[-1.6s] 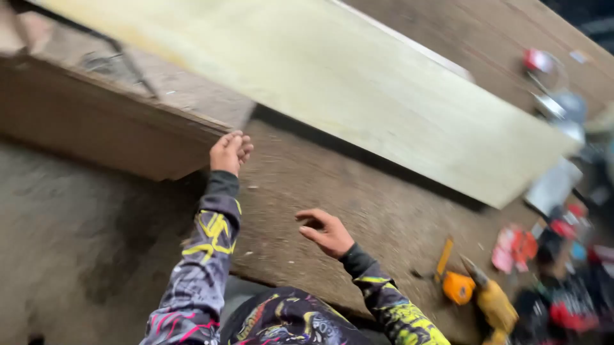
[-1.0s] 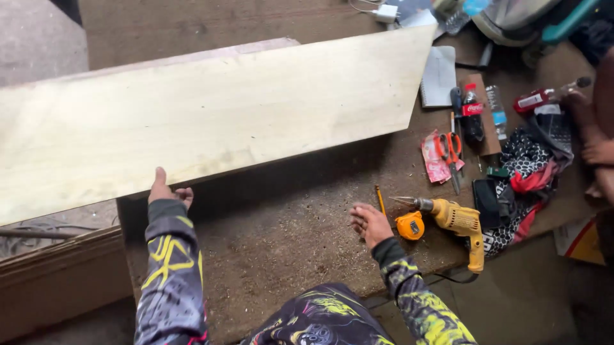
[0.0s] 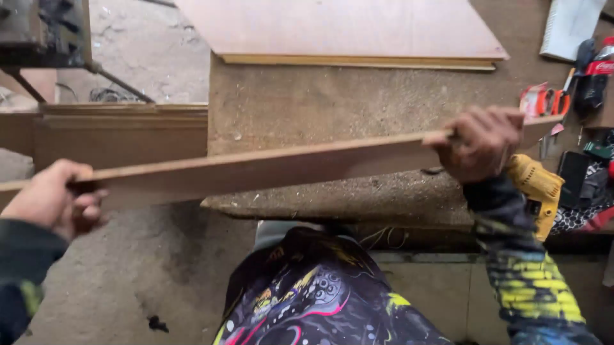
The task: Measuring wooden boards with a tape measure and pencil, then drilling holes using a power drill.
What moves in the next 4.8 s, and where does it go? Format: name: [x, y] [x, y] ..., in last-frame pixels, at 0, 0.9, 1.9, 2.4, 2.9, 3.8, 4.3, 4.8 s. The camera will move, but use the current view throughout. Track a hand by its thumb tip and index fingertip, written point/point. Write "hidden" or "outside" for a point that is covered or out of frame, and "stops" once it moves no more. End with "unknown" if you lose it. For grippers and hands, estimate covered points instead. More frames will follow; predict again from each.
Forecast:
long plywood board with angled ends: [269, 172] hidden hidden [365, 171] stops
black smartphone: [573, 178] [573, 178] [564, 165] [574, 177] outside outside stops
black, white and red patterned cloth: [593, 201] [593, 201] [593, 201] [593, 201] outside outside stops
Coca-Cola bottle: [597, 77] [597, 77] [597, 77] [597, 77] [597, 77] outside outside outside
brown wood block: [594, 106] [594, 106] [594, 106] [594, 106] [594, 106] outside outside outside
long file with blue-black handle: [583, 59] [583, 59] [583, 59] [583, 59] [583, 59] [583, 59] [597, 63] outside
right hand: [427, 146]/[455, 139] [364, 147]/[389, 117] [555, 167]/[585, 157] [571, 187]/[602, 179] outside [612, 86]/outside [572, 72]/[587, 76] [599, 60]/[603, 58]

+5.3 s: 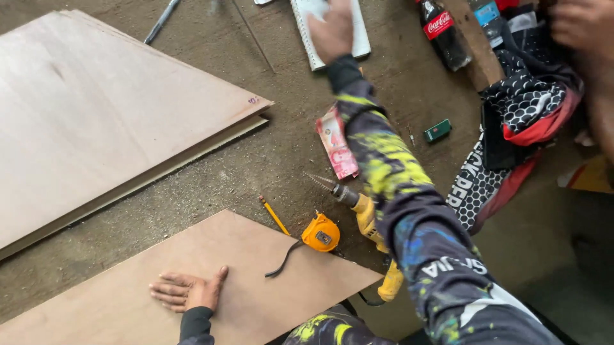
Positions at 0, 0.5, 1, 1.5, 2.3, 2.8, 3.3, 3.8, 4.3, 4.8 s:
long plywood board with angled ends: [173, 292] [173, 292] [173, 292] [173, 292] [173, 292] [173, 292] [173, 292] [116, 344] outside [93, 320]
orange tape measure: [321, 234] [321, 234] [321, 234] [321, 234] [321, 234] [321, 234] [321, 234] [334, 233] [339, 253] [346, 244]
yellow pencil: [275, 217] [275, 217] [275, 217] [275, 217] [275, 217] [279, 219] [231, 169] outside outside outside
yellow power drill: [369, 220] [369, 220] [369, 220] [369, 220] [369, 220] [388, 222] [455, 204] [463, 217] stops
cigarette: [397, 96] [426, 100] [495, 190] stops
orange-handled scissors: [364, 140] [364, 140] [364, 140] [370, 121] [460, 108] stops
pink banknotes: [336, 144] [336, 144] [336, 144] [339, 126] [439, 114] stops
left hand: [226, 265]/[159, 278] [227, 273]/[158, 284] [225, 270]/[158, 283] [226, 267]/[160, 280] [231, 268]/[163, 282] [284, 221]/[261, 228] [238, 181]/[246, 182] outside outside outside
right hand: [308, 14]/outside [427, 96]/[434, 92] [491, 180]/[514, 175] [326, 153]/[330, 124] [412, 129]/[416, 112] [375, 241]/[381, 196] [432, 213]/[459, 175] [346, 251]/[329, 218] [325, 274]/[345, 241] [333, 264]/[359, 235]

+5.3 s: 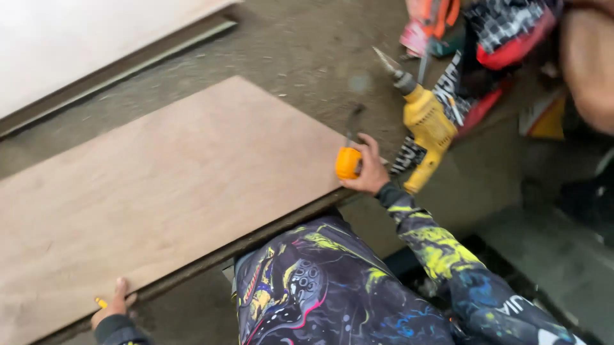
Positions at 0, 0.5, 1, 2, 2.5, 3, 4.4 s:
long plywood board with angled ends: [144, 211] [172, 196] stops
orange tape measure: [349, 162] [333, 94] [332, 83] [295, 152] [296, 152] [310, 151] [309, 150]
yellow pencil: [102, 303] [237, 150] [379, 168] [398, 156] [396, 153] [397, 155] [391, 156]
left hand: [125, 276]/[116, 309] [244, 173]/[242, 156] [318, 124]/[347, 82] [313, 146]/[309, 145] [314, 131]/[298, 130] [331, 131]/[307, 131] [329, 134]/[306, 132]
right hand: [342, 181]/[352, 147] [323, 122]/[345, 89] [379, 185]/[367, 201] [389, 167]/[387, 169] [383, 161]/[384, 169] [385, 163]/[386, 164] [363, 145]/[365, 147]

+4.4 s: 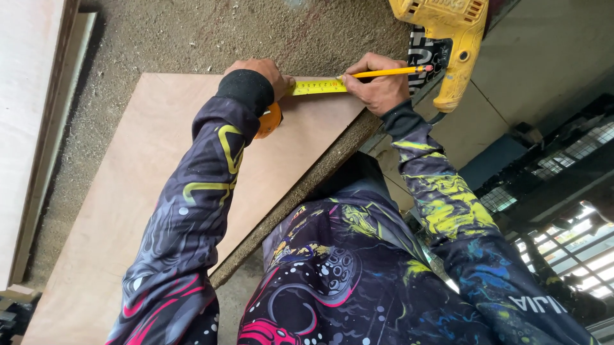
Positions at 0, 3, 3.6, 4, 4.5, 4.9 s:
long plywood board with angled ends: [144, 201] [144, 201] [103, 243] [89, 241] [16, 240] [61, 219]
orange tape measure: [268, 119] [249, 327] outside outside stops
yellow pencil: [389, 72] hidden [157, 324] [146, 327] outside outside
left hand: [295, 79]/[268, 88] [210, 314]/[233, 286] [269, 333]/[279, 313] [280, 341]/[288, 326] [284, 336]/[297, 324] [278, 335]/[292, 325]

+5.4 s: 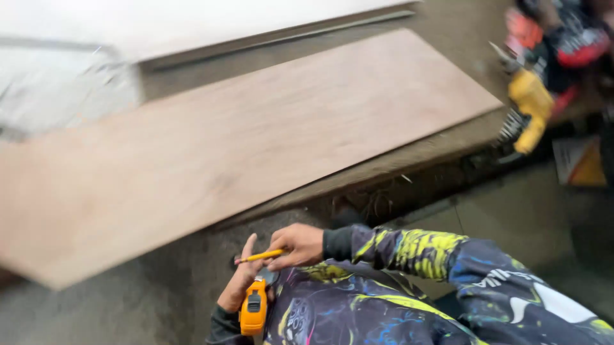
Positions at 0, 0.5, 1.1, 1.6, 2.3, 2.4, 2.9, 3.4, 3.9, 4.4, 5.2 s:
orange tape measure: [253, 309] [404, 131] [397, 35] [387, 49] [394, 44] [392, 44] [388, 48] [390, 50] [391, 48] [391, 48] [381, 80]
yellow pencil: [261, 256] [426, 99] [475, 77] [467, 68] [478, 67] [483, 58] [534, 4] [485, 47] [481, 54] [479, 54] [477, 60]
left hand: [266, 263]/[255, 236] [438, 126]/[425, 111] [425, 29]/[399, 34] [410, 39]/[388, 42] [412, 33]/[394, 34] [411, 33]/[393, 34] [407, 38]/[390, 37] [408, 38]/[391, 39] [410, 36]/[392, 38] [412, 37]/[393, 38] [402, 79]/[385, 88]
right hand: [273, 268]/[270, 256] [431, 122]/[423, 114] [466, 80]/[468, 82] [461, 68]/[465, 71] [464, 64]/[467, 67] [470, 59]/[472, 57] outside/[498, 16] [461, 41]/[463, 38] [457, 46]/[459, 48] [457, 47]/[458, 47] [454, 52]/[457, 51]

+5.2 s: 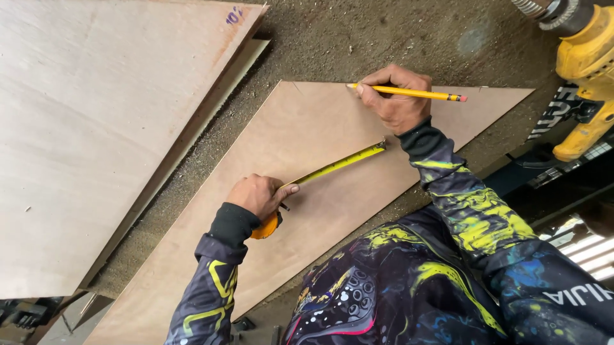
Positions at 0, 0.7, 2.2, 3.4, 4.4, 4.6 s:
orange tape measure: [267, 223] [303, 251] [369, 197] [397, 212] [407, 234] [426, 237]
yellow pencil: [408, 92] [460, 71] [361, 67] [363, 70] [370, 111] [374, 70]
left hand: [295, 187]/[282, 200] [285, 217]/[294, 225] [338, 177]/[339, 181] [385, 182]/[377, 188] [385, 211]/[391, 218] [406, 197]/[410, 209]
right hand: [360, 86]/[364, 83] [419, 55]/[407, 49] [345, 106]/[342, 100] [346, 108]/[346, 106] [378, 127]/[371, 125] [381, 101]/[374, 102]

